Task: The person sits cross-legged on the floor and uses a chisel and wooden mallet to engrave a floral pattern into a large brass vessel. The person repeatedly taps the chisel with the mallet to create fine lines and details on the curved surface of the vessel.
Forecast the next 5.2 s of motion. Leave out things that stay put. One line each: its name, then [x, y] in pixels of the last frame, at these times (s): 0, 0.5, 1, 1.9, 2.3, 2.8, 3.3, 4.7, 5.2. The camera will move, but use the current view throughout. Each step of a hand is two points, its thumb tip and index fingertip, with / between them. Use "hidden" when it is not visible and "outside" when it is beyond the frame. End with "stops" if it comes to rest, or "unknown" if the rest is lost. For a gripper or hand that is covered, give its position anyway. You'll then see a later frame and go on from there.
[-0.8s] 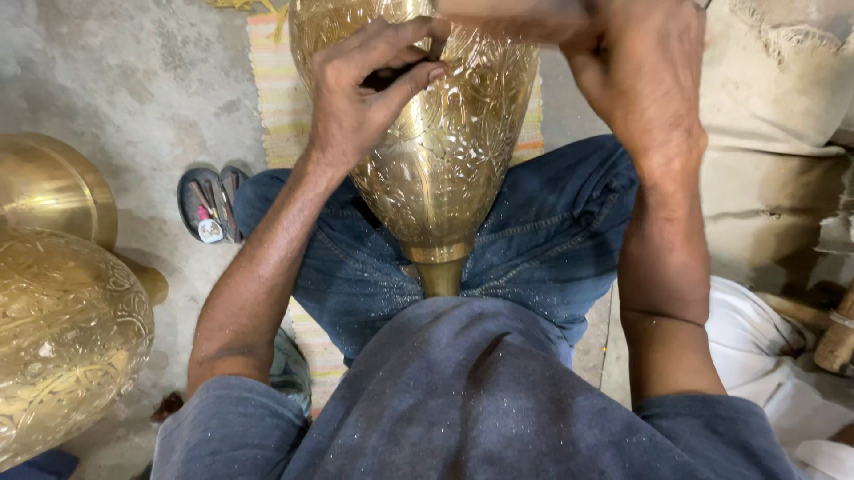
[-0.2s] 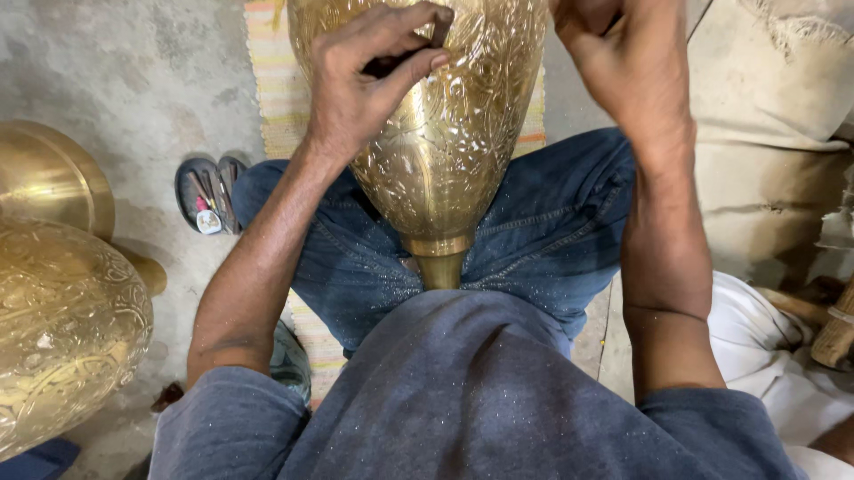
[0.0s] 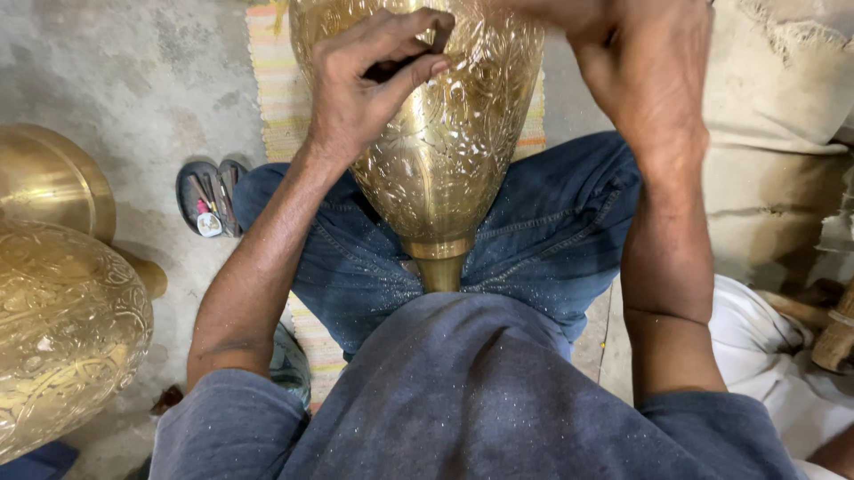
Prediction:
small metal chisel: [442, 35] [442, 32] [442, 32] [444, 29] [441, 37] [447, 31] [449, 34] [455, 48] [369, 3]
wooden mallet: [544, 9] [567, 7] [558, 7] [535, 20] [526, 25] [590, 27] [567, 29] [571, 42] [578, 21]
left hand: [439, 66]/[431, 18] [440, 64]/[430, 16] [440, 64]/[432, 15] [439, 62]/[433, 14] [441, 62]/[433, 9] [441, 61]/[437, 15] [442, 65]/[438, 17] [442, 74]/[448, 30] [369, 32]/[358, 6]

